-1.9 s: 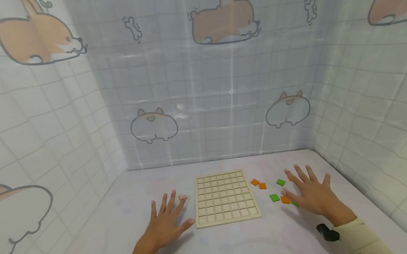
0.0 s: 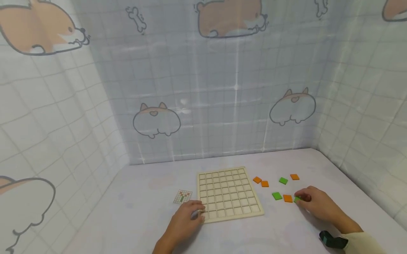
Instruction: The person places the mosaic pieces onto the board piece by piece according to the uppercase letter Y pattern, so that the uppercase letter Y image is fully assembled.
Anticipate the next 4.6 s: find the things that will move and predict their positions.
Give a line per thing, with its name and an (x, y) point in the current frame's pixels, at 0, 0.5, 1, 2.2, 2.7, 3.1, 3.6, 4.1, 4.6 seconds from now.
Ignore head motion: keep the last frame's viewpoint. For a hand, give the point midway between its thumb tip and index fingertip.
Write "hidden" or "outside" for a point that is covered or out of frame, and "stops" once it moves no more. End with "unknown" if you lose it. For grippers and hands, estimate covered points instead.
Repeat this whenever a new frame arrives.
green square mosaic tile: (298, 200) (293, 199) (291, 193) (259, 193) (246, 196) (239, 197) (235, 198) (234, 197) (229, 201)
right hand: (292, 200) (286, 198) (287, 194) (253, 194) (241, 195) (235, 197) (230, 198) (228, 197) (224, 202)

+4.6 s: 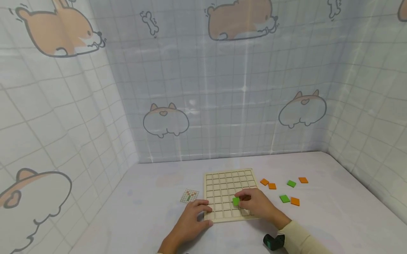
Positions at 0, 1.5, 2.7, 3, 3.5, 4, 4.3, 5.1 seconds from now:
right hand: (231, 202) (229, 206) (238, 199) (254, 194) (281, 190) (289, 188) (285, 192) (282, 199)

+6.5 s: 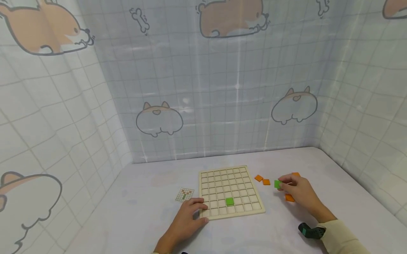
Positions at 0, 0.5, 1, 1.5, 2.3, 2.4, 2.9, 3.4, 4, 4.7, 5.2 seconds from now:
green square mosaic tile: (278, 184) (272, 184) (260, 185) (255, 186) (244, 186) (242, 187) (235, 187) (234, 189) (232, 191) stops
right hand: (275, 184) (269, 182) (256, 184) (250, 186) (238, 187) (236, 187) (230, 188) (228, 190) (226, 192) stops

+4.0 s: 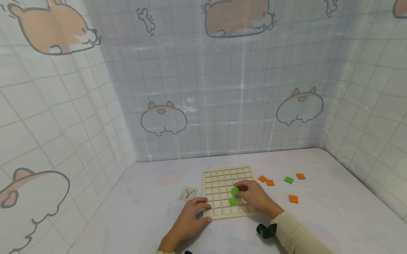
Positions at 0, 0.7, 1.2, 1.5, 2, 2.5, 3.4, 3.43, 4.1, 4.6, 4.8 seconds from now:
right hand: (230, 192) (230, 192) (229, 194) (228, 194) (228, 194) (246, 182) (286, 176) (286, 177) (289, 180) stops

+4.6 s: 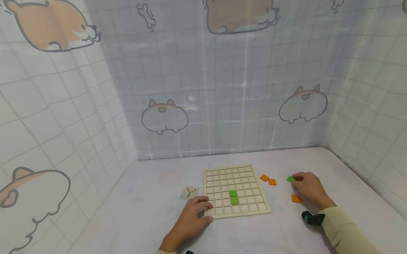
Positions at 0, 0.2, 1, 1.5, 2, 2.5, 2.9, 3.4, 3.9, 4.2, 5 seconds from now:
green square mosaic tile: (291, 179) (291, 179) (292, 180) (292, 181) (293, 181) (292, 180) (282, 179) (272, 183) (261, 187) (256, 188) (239, 182)
right hand: (290, 182) (290, 182) (291, 182) (291, 181) (291, 180) (290, 178) (279, 176) (266, 182) (255, 188) (249, 189) (233, 182)

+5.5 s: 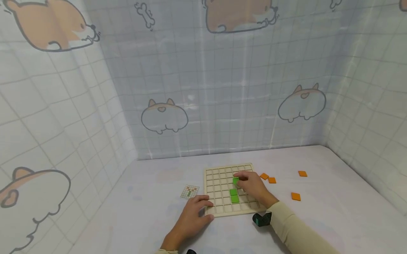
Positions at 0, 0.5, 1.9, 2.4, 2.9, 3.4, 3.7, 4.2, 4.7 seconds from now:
right hand: (230, 180) (229, 183) (229, 185) (228, 186) (228, 187) (228, 187) (230, 182) (244, 180) (269, 179)

